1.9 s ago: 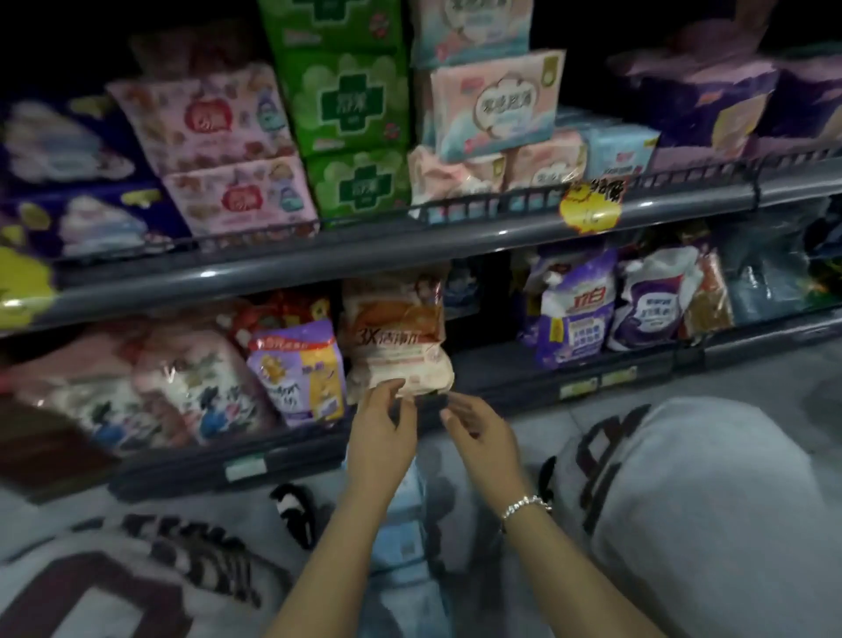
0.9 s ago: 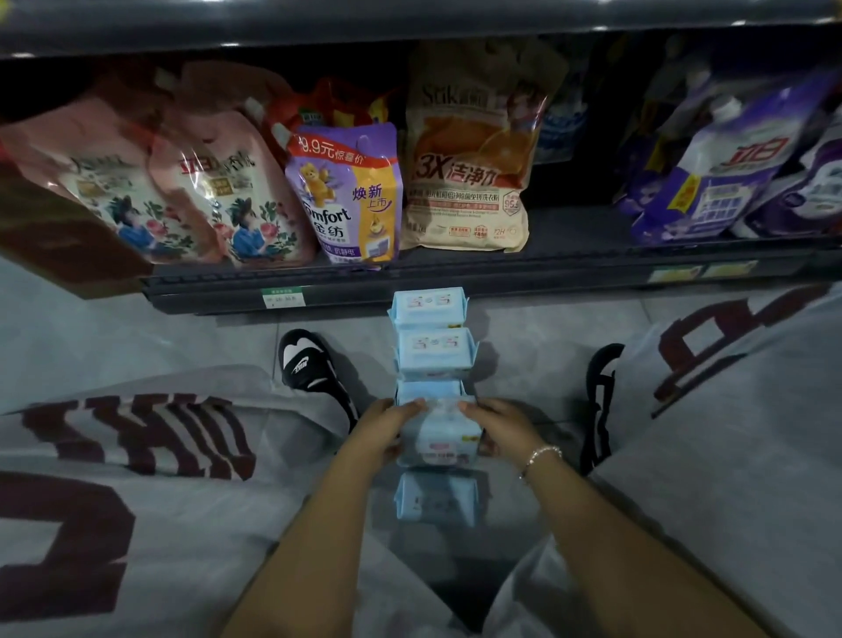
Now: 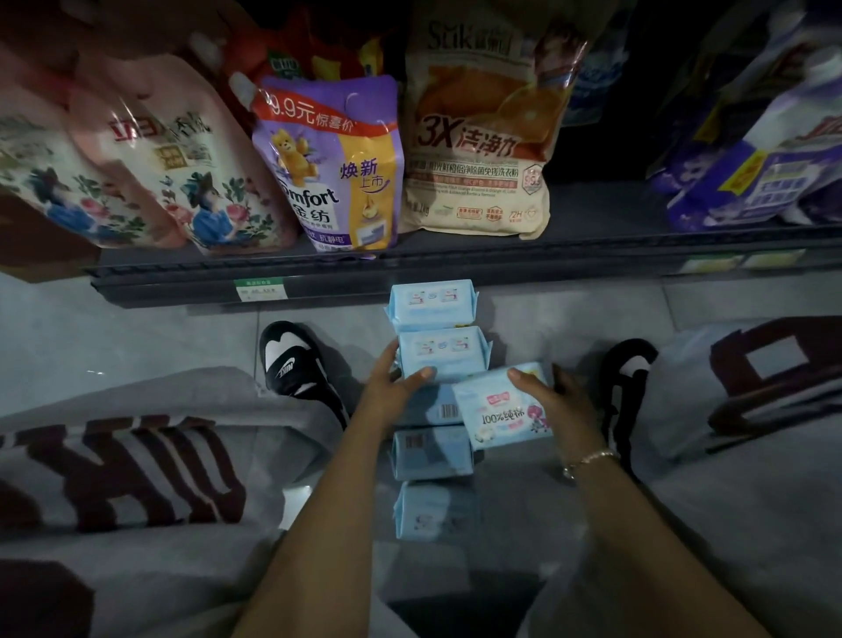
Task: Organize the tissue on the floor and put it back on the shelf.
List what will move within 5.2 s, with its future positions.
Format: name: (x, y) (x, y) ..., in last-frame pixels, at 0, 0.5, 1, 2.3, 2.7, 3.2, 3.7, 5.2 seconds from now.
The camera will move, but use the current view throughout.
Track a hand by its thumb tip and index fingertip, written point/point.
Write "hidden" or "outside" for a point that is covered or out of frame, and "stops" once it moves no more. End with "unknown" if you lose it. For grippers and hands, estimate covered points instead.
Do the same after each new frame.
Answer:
light blue tissue pack: (504, 405) (453, 397) (451, 402) outside hidden hidden outside outside
light blue tissue pack: (442, 354) (440, 345) (440, 351) outside hidden hidden outside hidden
right hand: (506, 377)/(512, 376) (461, 393)/(462, 361) (473, 357)/(458, 356) unknown

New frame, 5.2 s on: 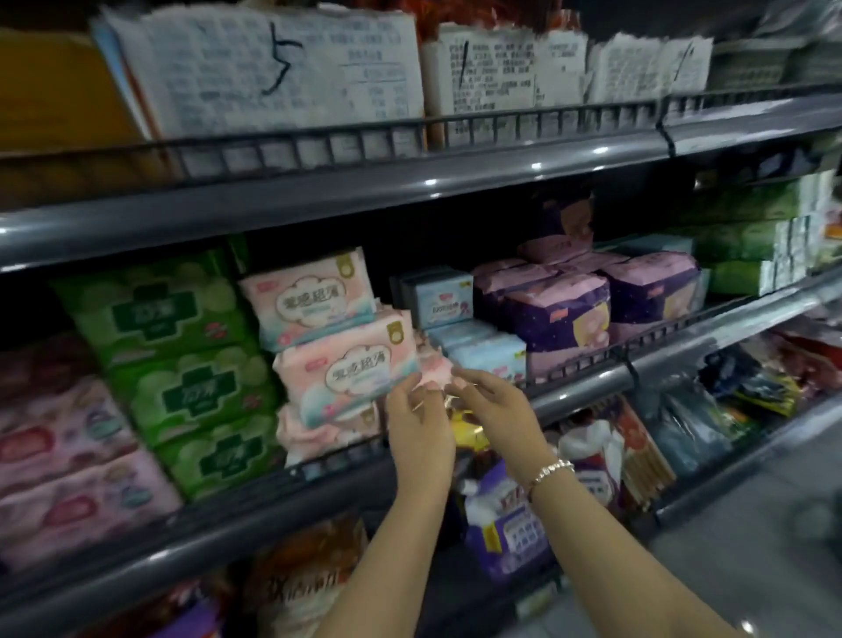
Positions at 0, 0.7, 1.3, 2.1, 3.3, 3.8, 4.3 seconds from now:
light blue tissue pack: hidden outside outside outside outside outside (322, 601)
left hand: (428, 381)/(422, 367) outside outside outside outside (294, 637)/(293, 580) (227, 623)/(218, 570)
right hand: (453, 385)/(446, 378) outside outside outside outside (371, 608)/(387, 581) (341, 613)/(368, 551)

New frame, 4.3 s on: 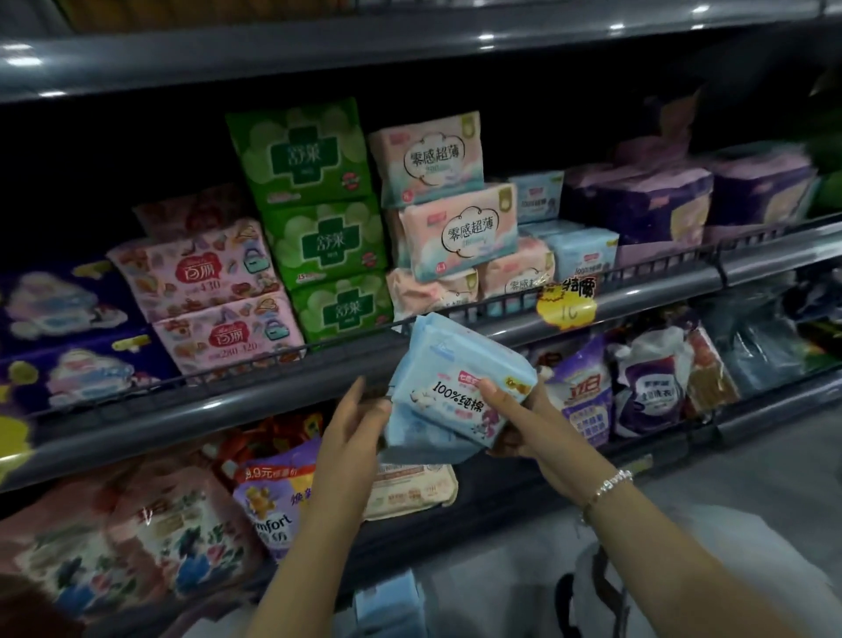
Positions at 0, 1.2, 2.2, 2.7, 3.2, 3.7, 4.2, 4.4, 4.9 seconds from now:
light blue tissue pack: (464, 381) (499, 362) (684, 153) (603, 144) (617, 160) (576, 206) stops
light blue tissue pack: (424, 431) (405, 414) (593, 228) (547, 209) (549, 204) (548, 186) stops
left hand: (382, 398)/(364, 370) (391, 440)/(379, 400) (602, 234)/(560, 190) (556, 212)/(512, 185) (550, 180)/(515, 180) (574, 215)/(530, 201) (578, 209)/(543, 199) (591, 211)/(556, 187) (444, 440)/(426, 406)
right hand: (482, 389)/(486, 370) (520, 370)/(498, 364) (723, 129)/(725, 132) (617, 127)/(640, 123) (638, 144)/(648, 144) (600, 198)/(613, 217) (601, 200)/(601, 212) (607, 208)/(617, 208) (461, 422)/(461, 397)

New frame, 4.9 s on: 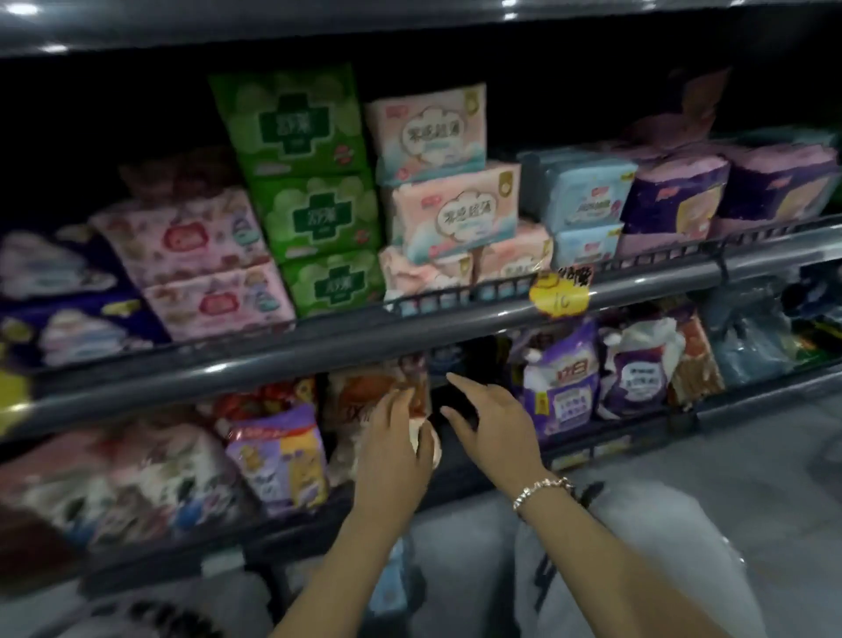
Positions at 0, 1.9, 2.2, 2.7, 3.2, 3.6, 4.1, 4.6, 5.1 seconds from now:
light blue tissue pack: hidden outside outside outside (382, 600) (398, 467) (540, 275) (644, 83) (592, 98)
light blue tissue pack: hidden outside outside outside outside (417, 536) (554, 368) (651, 177) (604, 160)
left hand: (422, 424)/(408, 389) outside outside outside (377, 636)/(359, 599) (392, 507)/(371, 455) (532, 327)/(492, 258) (639, 133)/(602, 69) (596, 120)/(570, 100)
right hand: (440, 410)/(443, 383) outside outside/(411, 618) outside/(410, 613) (407, 623)/(402, 579) (428, 509)/(424, 452) (581, 327)/(575, 254) (681, 138)/(682, 70) (615, 129)/(625, 79)

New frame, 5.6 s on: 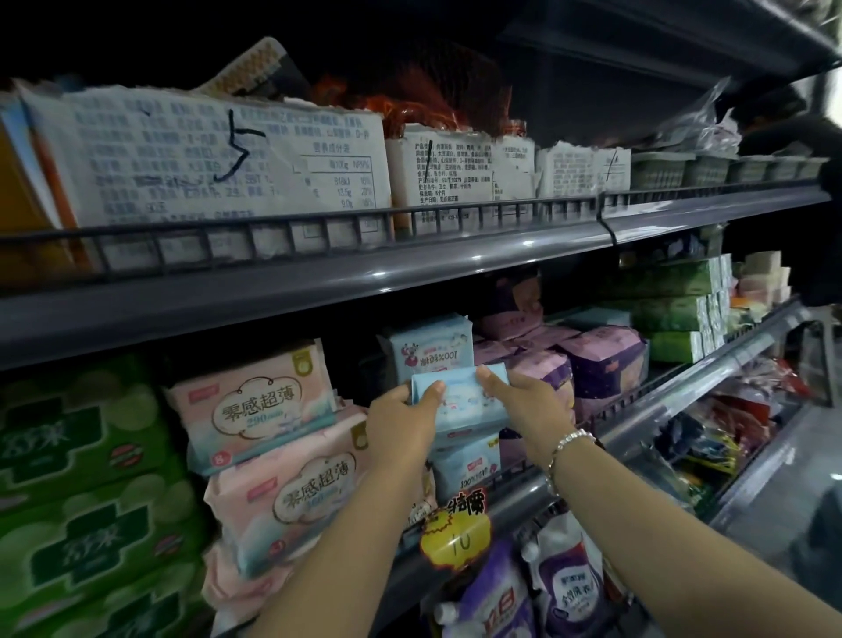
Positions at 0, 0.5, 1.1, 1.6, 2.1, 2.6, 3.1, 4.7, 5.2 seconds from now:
light blue tissue pack: (429, 349) (429, 349) (429, 349) (429, 349) (434, 355) (441, 331) (432, 338) (369, 327) (369, 327)
light blue tissue pack: (460, 399) (479, 424) (515, 414) (540, 396) (526, 382) (533, 385) (519, 383) (484, 361) (410, 331)
left hand: (441, 378)/(436, 384) (459, 387)/(437, 391) (500, 406)/(476, 382) (487, 368)/(478, 381) (456, 345)/(419, 319) (462, 305)/(442, 326) (436, 339)/(397, 336) (481, 371)/(482, 352) (420, 336)/(404, 349)
right hand: (477, 369)/(477, 387) (516, 387)/(515, 387) (543, 400)/(530, 365) (543, 381)/(570, 366) (516, 359)/(541, 333) (533, 363)/(561, 343) (512, 364)/(540, 336) (475, 344)/(475, 316) (434, 337)/(431, 332)

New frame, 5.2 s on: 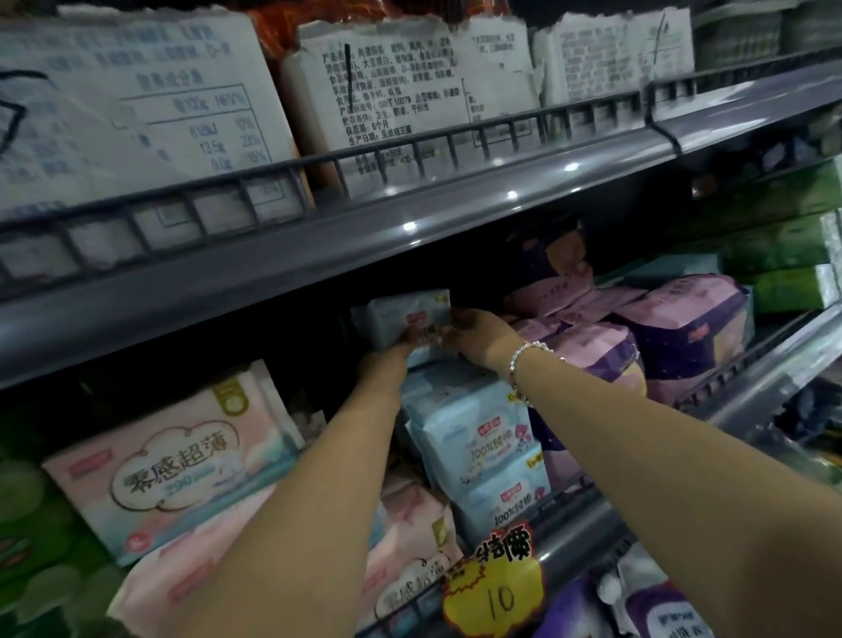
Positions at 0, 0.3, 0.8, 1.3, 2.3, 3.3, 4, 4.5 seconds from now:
right hand: (440, 329)/(440, 322) (446, 337)/(448, 320) (443, 352)/(447, 313) outside outside outside outside outside

